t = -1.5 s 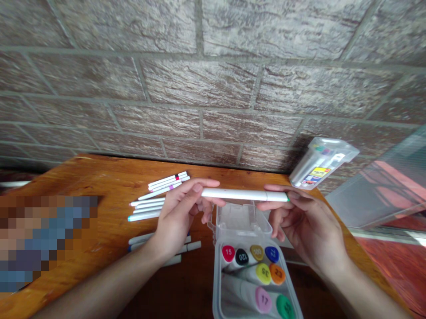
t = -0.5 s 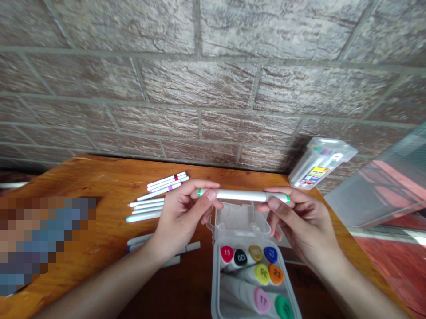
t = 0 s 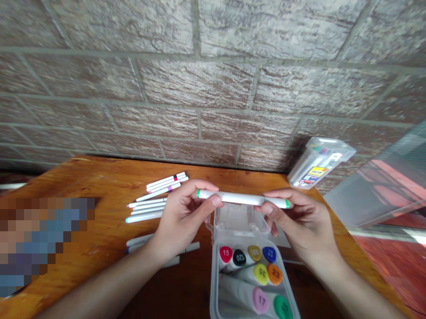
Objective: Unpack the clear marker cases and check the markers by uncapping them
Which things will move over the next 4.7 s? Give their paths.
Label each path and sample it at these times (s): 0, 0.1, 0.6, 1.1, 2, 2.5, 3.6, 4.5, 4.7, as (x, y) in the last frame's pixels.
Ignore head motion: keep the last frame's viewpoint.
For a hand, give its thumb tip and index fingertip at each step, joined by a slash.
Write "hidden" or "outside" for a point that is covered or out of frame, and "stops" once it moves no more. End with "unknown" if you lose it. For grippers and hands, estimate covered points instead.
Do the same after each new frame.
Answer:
left hand: (222, 196)/(217, 193) (224, 197)/(217, 193) (225, 200)/(218, 194) (225, 199)/(221, 195) (223, 199)/(222, 194) (224, 201)/(221, 197) (216, 192)/(221, 192) (209, 187)/(220, 188) (208, 187)/(219, 188)
right hand: (260, 206)/(263, 199) (260, 205)/(263, 199) (259, 206)/(262, 199) (260, 206)/(263, 201) (263, 203)/(260, 198) (260, 205)/(259, 199) (270, 197)/(260, 193) (275, 192)/(261, 190) (275, 192)/(261, 189)

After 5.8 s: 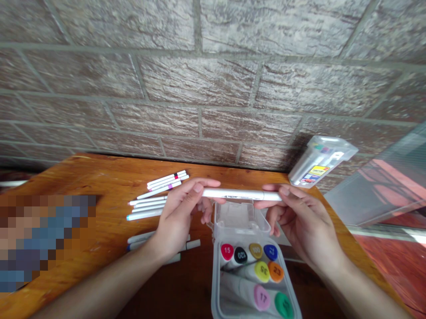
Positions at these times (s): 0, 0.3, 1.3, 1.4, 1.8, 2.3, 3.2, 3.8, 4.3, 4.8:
left hand: (207, 183)/(219, 185) (206, 182)/(220, 184) (217, 187)/(222, 186) (221, 191)/(222, 186) (223, 196)/(222, 189) (224, 195)/(224, 192) (224, 199)/(224, 192) (224, 198)/(223, 193) stops
right hand: (278, 188)/(265, 187) (278, 187)/(265, 187) (274, 191)/(264, 188) (271, 194)/(264, 189) (264, 200)/(263, 193) (266, 199)/(267, 199) (267, 201)/(263, 194) stops

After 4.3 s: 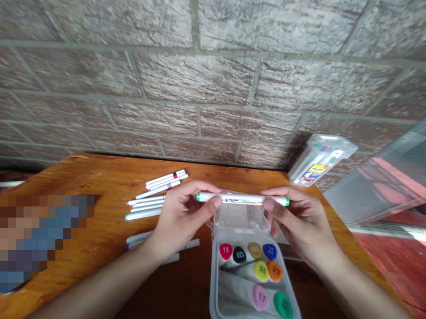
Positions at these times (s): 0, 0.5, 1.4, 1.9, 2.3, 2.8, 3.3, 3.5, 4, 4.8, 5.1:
left hand: (222, 198)/(221, 195) (220, 198)/(221, 195) (219, 193)/(222, 194) (215, 192)/(220, 190) (214, 190)/(221, 188) (222, 196)/(219, 193) (225, 199)/(220, 195) (225, 200)/(220, 195) (221, 195)/(219, 196) (212, 186)/(220, 185) (210, 184)/(220, 185)
right hand: (263, 200)/(261, 195) (266, 201)/(263, 196) (267, 199)/(262, 194) (270, 196)/(262, 193) (273, 194)/(263, 190) (266, 201)/(260, 194) (260, 204)/(260, 198) (261, 206)/(260, 198) (266, 201)/(262, 196) (272, 193)/(264, 188) (274, 192)/(264, 186)

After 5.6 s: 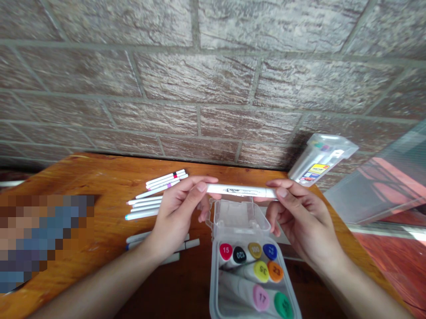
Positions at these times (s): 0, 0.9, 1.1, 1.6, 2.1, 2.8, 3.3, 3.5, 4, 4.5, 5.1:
left hand: (207, 182)/(218, 180) (204, 177)/(215, 177) (203, 177)/(215, 177) (203, 178)/(215, 178) (204, 183)/(215, 177) (213, 185)/(216, 180) (220, 193)/(217, 188) (221, 194)/(217, 189) (209, 185)/(214, 180) (209, 187)/(214, 180) (211, 188)/(213, 181)
right hand: (278, 188)/(269, 186) (278, 186)/(267, 184) (278, 186)/(267, 185) (281, 185)/(268, 183) (282, 183)/(269, 184) (272, 193)/(267, 188) (270, 196)/(267, 194) (266, 197)/(266, 193) (278, 189)/(267, 187) (275, 192)/(266, 185) (271, 193)/(264, 187)

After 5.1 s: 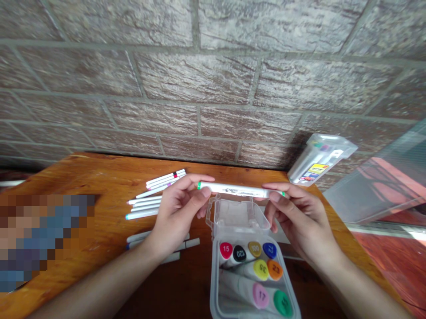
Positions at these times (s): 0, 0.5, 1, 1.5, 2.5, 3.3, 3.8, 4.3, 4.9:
white marker with green ends: (241, 191) (239, 190) (260, 184) (229, 153) (246, 189) stops
left hand: (211, 188)/(213, 181) (226, 194)/(223, 181) (267, 191)/(267, 167) (225, 156)/(217, 142) (257, 207)/(251, 193) (262, 209)/(254, 194) stops
right hand: (270, 193)/(264, 187) (258, 199)/(258, 187) (265, 196)/(259, 186) (242, 169)/(237, 158) (239, 177)/(230, 170) stops

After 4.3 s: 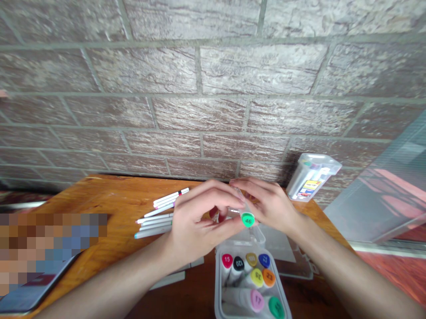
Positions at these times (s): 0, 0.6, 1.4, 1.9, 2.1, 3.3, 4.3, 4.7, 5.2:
white marker with green ends: (244, 208) (243, 208) (238, 188) (249, 181) (249, 198) (242, 220) (242, 218) (242, 216) (248, 179)
left hand: (254, 223)/(247, 210) (255, 223)/(246, 210) (238, 204)/(231, 191) (225, 188)/(226, 178) (232, 198)/(233, 191) (235, 204)/(241, 200) (235, 202)/(241, 200) (235, 201)/(239, 198) (226, 189)/(224, 181)
right hand: (238, 195)/(230, 188) (238, 194)/(230, 188) (250, 185)/(244, 175) (263, 188)/(261, 179) (251, 208)/(252, 197) (246, 227)/(240, 221) (248, 223)/(240, 218) (249, 223)/(239, 216) (272, 183)/(265, 176)

